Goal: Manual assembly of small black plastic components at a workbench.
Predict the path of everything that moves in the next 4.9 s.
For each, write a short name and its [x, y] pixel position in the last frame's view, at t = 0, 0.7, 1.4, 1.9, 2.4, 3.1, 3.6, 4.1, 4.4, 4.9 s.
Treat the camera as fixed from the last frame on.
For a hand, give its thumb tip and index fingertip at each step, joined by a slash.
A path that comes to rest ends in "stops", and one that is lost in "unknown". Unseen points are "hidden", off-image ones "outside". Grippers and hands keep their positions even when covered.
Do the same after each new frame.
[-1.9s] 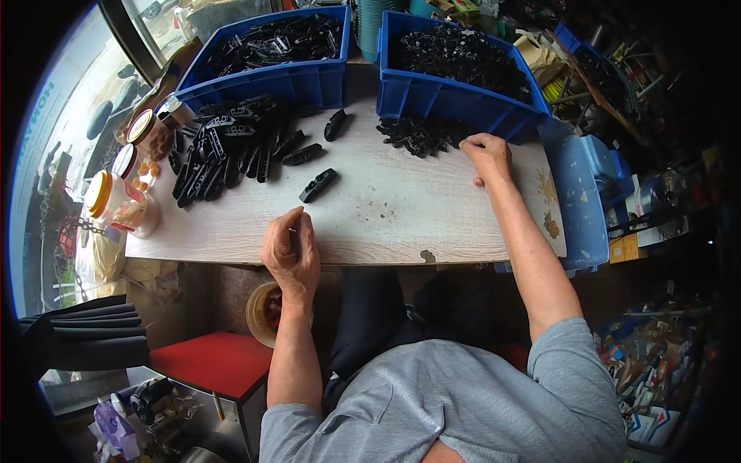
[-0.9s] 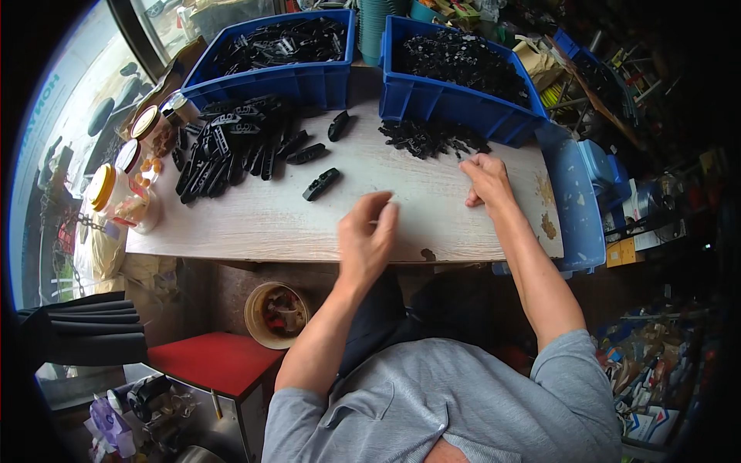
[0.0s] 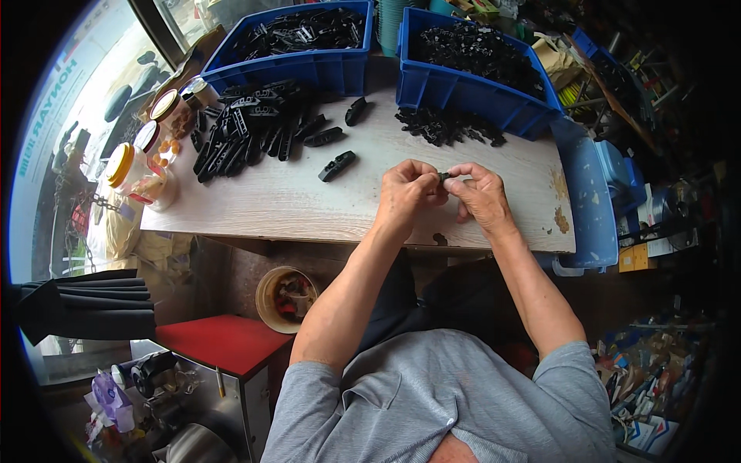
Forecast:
black oblong plastic housing: [337, 166] [343, 163] [362, 165] [425, 191] [429, 190] [423, 193] [459, 195] [557, 169] hidden hidden
black oblong plastic housing: [324, 137] [324, 137] [324, 137] [324, 137] [324, 137] [324, 137] [324, 137] [328, 132] [339, 146] [343, 146]
left hand: [436, 175]/[436, 177] [360, 168]/[338, 155] [359, 177]/[355, 164] [429, 198]/[426, 187] [429, 185]/[427, 186] [418, 186]/[419, 188] [382, 163]/[372, 146] [336, 141]/[327, 134] [341, 154]/[328, 137] [344, 159]/[330, 146]
right hand: [448, 182]/[449, 175] [453, 179]/[453, 180] [455, 178]/[453, 177] [444, 181]/[443, 180] [439, 181]/[438, 180] [432, 183]/[441, 196] [473, 179]/[474, 193] [559, 167]/[554, 175] [515, 155]/[515, 160] [484, 139]/[486, 137]

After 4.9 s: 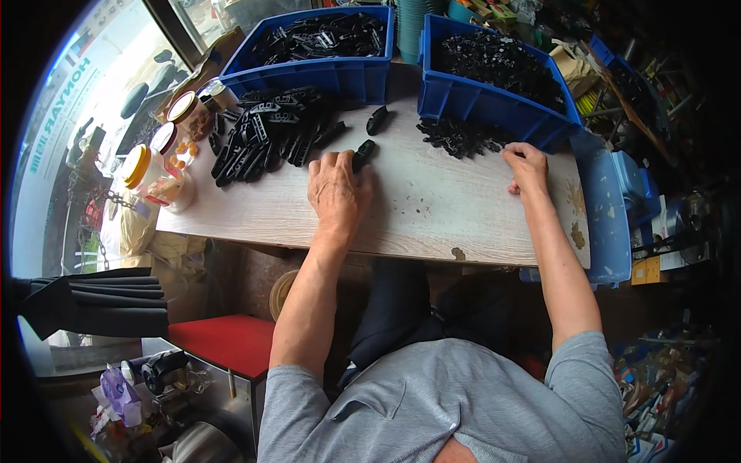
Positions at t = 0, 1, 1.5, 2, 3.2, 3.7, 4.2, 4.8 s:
black oblong plastic housing: [362, 155] [375, 160] [375, 160] [390, 161] [444, 196] [454, 197] [576, 172] hidden
black oblong plastic housing: [377, 120] [377, 120] [377, 120] [377, 120] [377, 120] [377, 120] [378, 129] [401, 156]
small black plastic clip: [507, 149] [453, 176] [450, 183] [445, 185] hidden hidden hidden hidden
left hand: [363, 169]/[350, 155] [450, 178]/[446, 172] [443, 179]/[446, 186] [392, 173]/[386, 162] [440, 186]/[441, 190] [426, 164]/[416, 158] [371, 147]/[376, 128] [386, 186]/[388, 166]
right hand: [503, 151]/[505, 149] [463, 178]/[463, 183] [453, 187]/[453, 186] [457, 184]/[457, 184] [452, 185]/[454, 200] [467, 187]/[471, 202] [561, 175]/[556, 181] [513, 159]/[515, 149]

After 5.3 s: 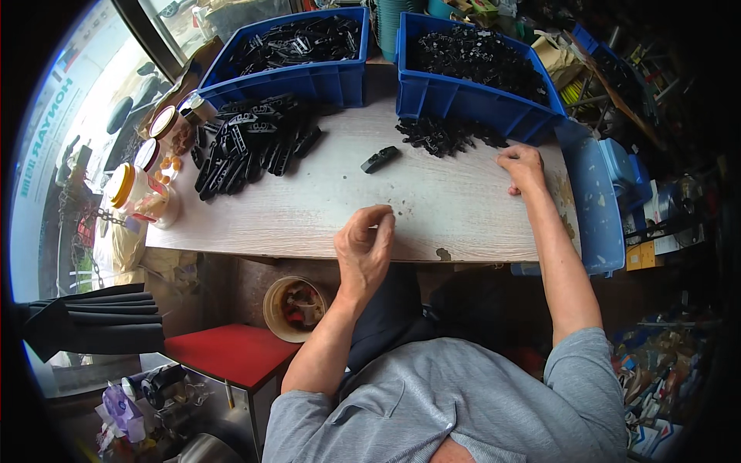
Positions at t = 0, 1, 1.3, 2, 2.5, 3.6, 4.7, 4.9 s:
black oblong plastic housing: [380, 160] [380, 160] [380, 160] [393, 180] [429, 199] [432, 204] hidden hidden
black oblong plastic housing: [308, 141] [308, 141] [308, 141] [308, 141] [308, 141] [308, 141] [344, 149] [350, 153]
small black plastic clip: [502, 148] [454, 185] [451, 185] [453, 183] [443, 190] hidden hidden hidden
left hand: [387, 218]/[387, 211] [443, 178]/[447, 176] [441, 176]/[444, 173] [396, 189]/[388, 177] [438, 203]/[430, 192] [428, 195]/[431, 195] [338, 155]/[340, 143] [349, 168]/[358, 156]
right hand: [498, 157]/[500, 157] [450, 192]/[453, 183] [452, 190]/[454, 185] [463, 185]/[462, 183] [453, 192]/[451, 188] [441, 190]/[450, 209] [507, 154]/[508, 155] [494, 147]/[495, 145]

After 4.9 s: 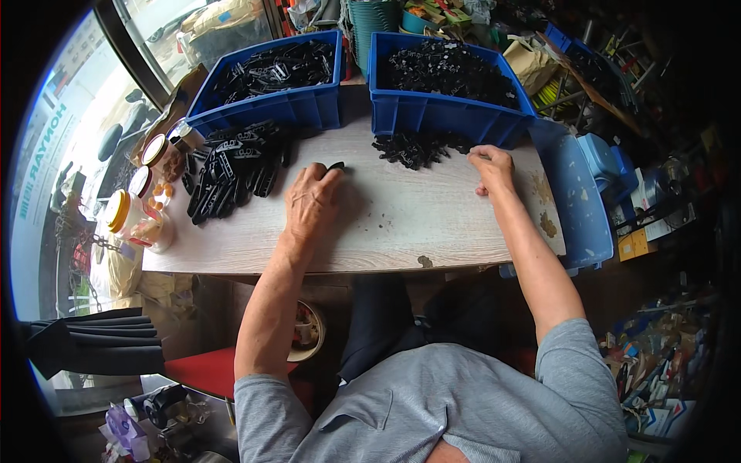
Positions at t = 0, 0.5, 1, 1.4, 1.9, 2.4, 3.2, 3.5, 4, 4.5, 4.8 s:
black oblong plastic housing: [330, 172] [346, 184] [348, 198] [348, 199] [348, 199] [348, 199] [399, 214] [395, 212] [398, 212] [399, 216] [407, 211]
small black plastic clip: hidden hidden [468, 154] [432, 187] [413, 195] [413, 208] [413, 203] hidden hidden hidden hidden
left hand: [330, 187]/[338, 175] [340, 202]/[350, 193] [343, 191]/[333, 187] [406, 214]/[400, 203] [407, 198]/[411, 199] [377, 206]/[363, 187] [418, 211]/[411, 202] [417, 209]/[411, 204] [406, 200]/[408, 204] [404, 205]/[405, 205] [383, 203]/[375, 193]
right hand: [469, 154]/[470, 153] [460, 153]/[461, 151] [467, 155]/[469, 159] [437, 185]/[438, 190] [419, 200]/[419, 200] [421, 201]/[423, 204] [421, 198]/[420, 198] [418, 200]/[417, 200] [417, 198]/[418, 198] [413, 198]/[420, 213] [426, 193]/[429, 210]

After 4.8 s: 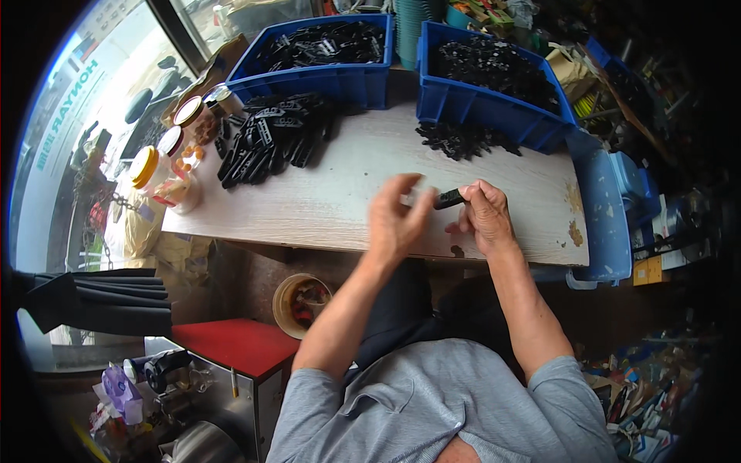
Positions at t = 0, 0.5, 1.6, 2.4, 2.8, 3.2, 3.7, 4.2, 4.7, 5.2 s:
black oblong plastic housing: [449, 198] [569, 167] hidden hidden hidden hidden hidden hidden hidden hidden
black oblong plastic housing: hidden [334, 154] [369, 170] [369, 170] [369, 170] [369, 170] [369, 170] [369, 170] [370, 177] [396, 181]
small black plastic clip: hidden hidden hidden [454, 171] [449, 172] hidden hidden hidden [454, 202] [454, 202]
left hand: [421, 188]/[414, 178] [329, 170]/[330, 150] [398, 195]/[391, 185] [462, 179]/[458, 185] [456, 178]/[452, 175] [449, 173]/[439, 157] [457, 182]/[458, 188] [454, 186]/[455, 190] [389, 184]/[378, 171] [393, 193]/[387, 180]
right hand: [464, 184]/[466, 201] [565, 170]/[558, 175] [515, 161]/[520, 164] [469, 198]/[472, 199] [470, 195]/[473, 197] [468, 194]/[473, 196] [468, 197]/[471, 194] [464, 194]/[467, 191] [470, 189]/[472, 191] [472, 189]/[471, 191]

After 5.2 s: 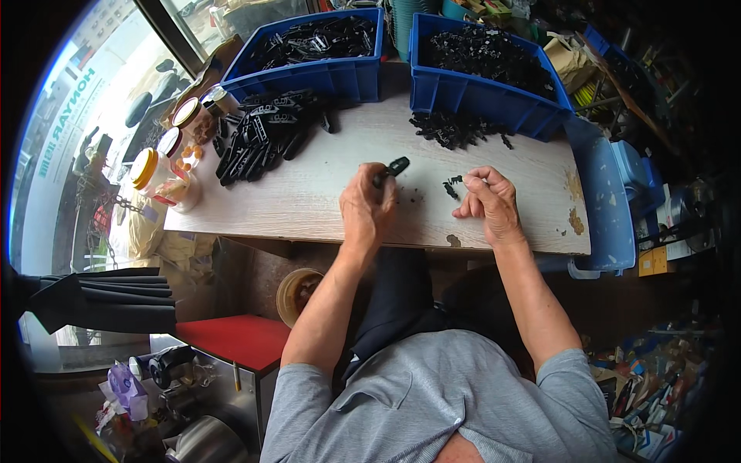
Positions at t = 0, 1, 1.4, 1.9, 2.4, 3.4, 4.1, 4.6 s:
black oblong plastic housing: [391, 171] [448, 191] [444, 192] [446, 193] [551, 163] hidden hidden hidden
black oblong plastic housing: [294, 144] [294, 144] [294, 144] [294, 144] [317, 153] [374, 178] stops
left hand: [389, 183]/[382, 171] [443, 182]/[443, 187] [439, 184]/[440, 186] [439, 184]/[440, 185] [301, 155]/[298, 145] [375, 198]/[385, 184] [444, 186]/[444, 194] [395, 182]/[385, 172]
right hand: [467, 178]/[467, 180] [457, 180]/[457, 183] [454, 182]/[465, 201] [457, 180]/[464, 198] [560, 163]/[553, 178] [454, 188]/[458, 190] [449, 196]/[449, 197] [447, 196]/[448, 195]

